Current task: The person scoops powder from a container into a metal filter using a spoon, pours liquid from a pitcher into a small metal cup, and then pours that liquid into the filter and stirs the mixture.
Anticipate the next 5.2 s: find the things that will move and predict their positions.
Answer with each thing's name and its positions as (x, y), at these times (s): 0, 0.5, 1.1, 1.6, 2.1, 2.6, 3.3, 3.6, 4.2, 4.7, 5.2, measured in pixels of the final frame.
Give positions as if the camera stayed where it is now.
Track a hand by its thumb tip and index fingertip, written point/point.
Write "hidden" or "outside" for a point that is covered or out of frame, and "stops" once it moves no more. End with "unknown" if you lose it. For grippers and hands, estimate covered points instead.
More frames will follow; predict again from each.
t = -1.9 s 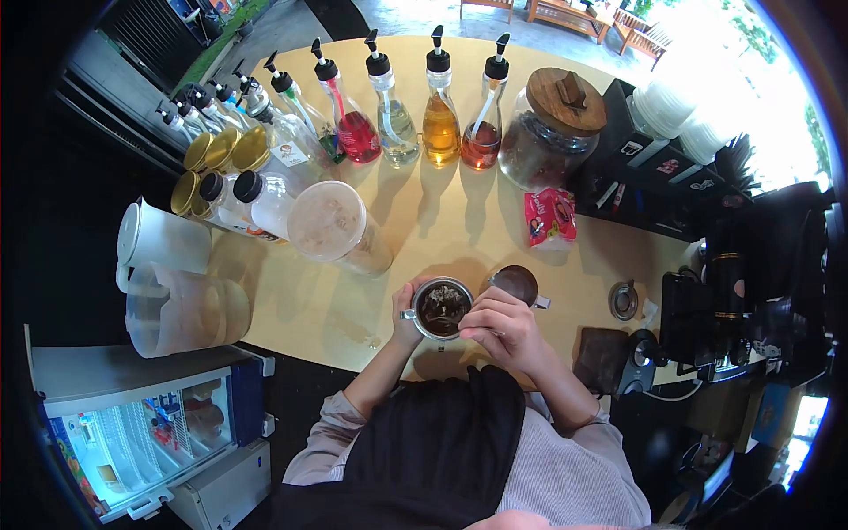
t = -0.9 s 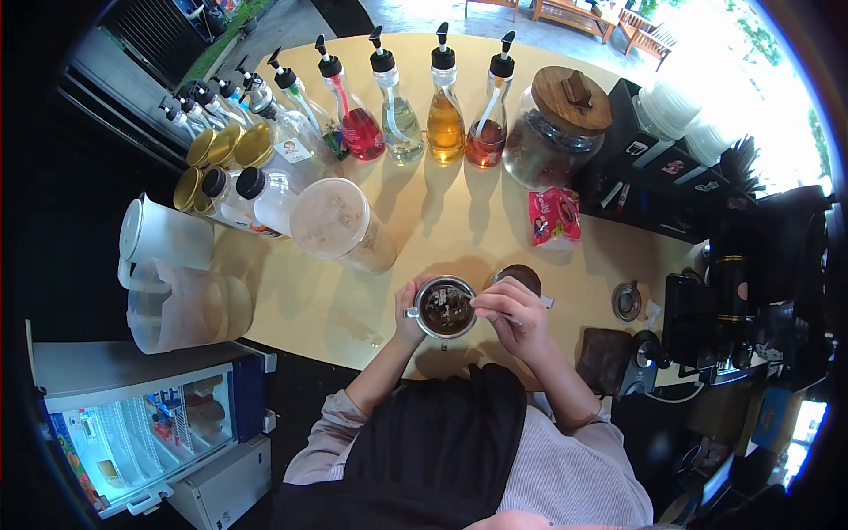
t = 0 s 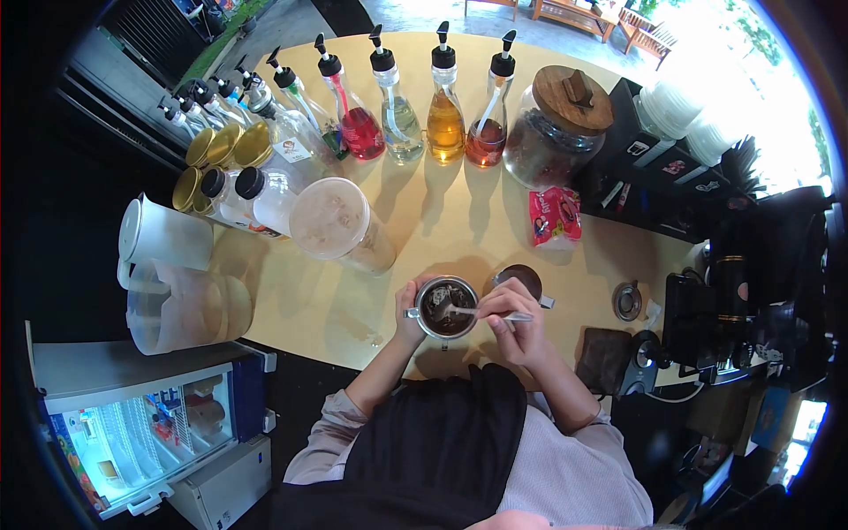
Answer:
metal spoon: (482, 313) (496, 308) (484, 317) (460, 295) (442, 275) (488, 275) (444, 298) (454, 288) (467, 293) (492, 278) (494, 308)
right hand: (480, 315)/(481, 310) (498, 307)/(495, 301) (483, 310)/(484, 309) (464, 296)/(474, 294) (445, 285)/(453, 281) (479, 272)/(477, 277) (441, 308)/(451, 288) (451, 291)/(456, 282) (467, 298)/(469, 290) (493, 269)/(494, 272) (487, 311)/(496, 299)

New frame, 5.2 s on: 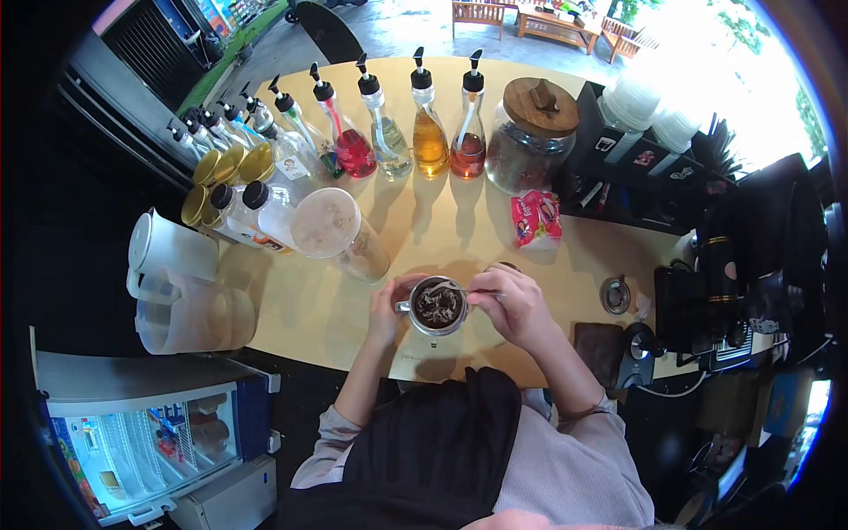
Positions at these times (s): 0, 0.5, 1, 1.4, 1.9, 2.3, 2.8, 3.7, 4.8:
metal spoon: (472, 291) (404, 282) stops
small steel pitcher with handle: (504, 272) (504, 272) (504, 272) (499, 287) (505, 296) (492, 294) (486, 288) (478, 279) (477, 273)
left hand: (391, 276)/(419, 273) (419, 287)/(424, 271) (420, 275)/(431, 272) (407, 279)/(421, 269) stops
right hand: (466, 295)/(473, 283) (405, 295)/(408, 277) (540, 290)/(548, 279) (524, 291)/(519, 305) (542, 282)/(540, 308) (528, 272)/(539, 300) (521, 266)/(532, 293) (507, 254)/(520, 273) (508, 247)/(512, 262)

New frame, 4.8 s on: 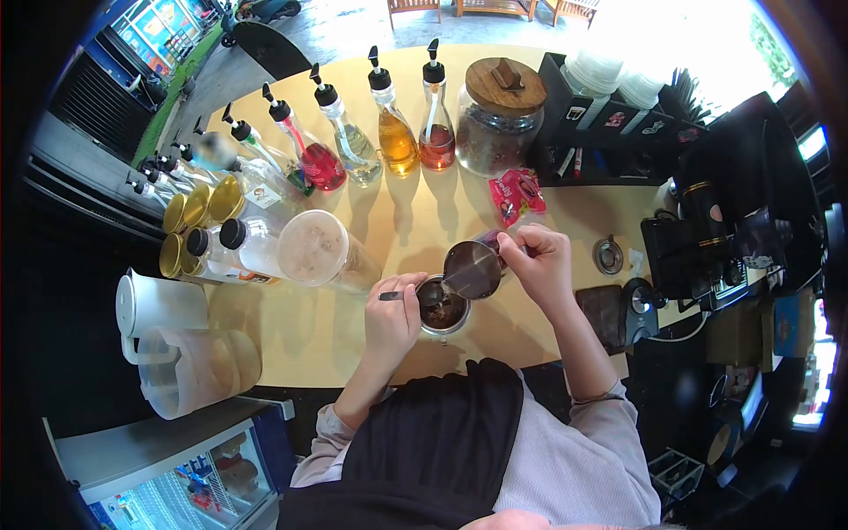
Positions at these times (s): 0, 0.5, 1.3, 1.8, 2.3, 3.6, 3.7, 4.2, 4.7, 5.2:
metal spoon: (409, 295) (408, 296) (408, 296) (407, 295) (414, 293) (466, 307) (464, 311) (473, 304) (466, 310) (475, 312)
small steel pitcher with handle: (476, 266) (475, 272) (486, 285) (491, 270) (488, 258) stops
left hand: (410, 282)/(420, 276) (410, 282)/(420, 276) (410, 282)/(421, 275) (411, 281)/(421, 275) (414, 280)/(424, 274) (370, 286)/(406, 281) (368, 285)/(407, 278) (382, 284)/(418, 278) stops
right hand: (503, 235)/(509, 249) (500, 240)/(510, 256) (509, 253)/(527, 270) (518, 237)/(529, 259) (513, 236)/(517, 253) (474, 317)/(470, 304) (472, 319)/(470, 307) (479, 310)/(481, 302) (477, 313)/(476, 305) (481, 321)/(479, 312)

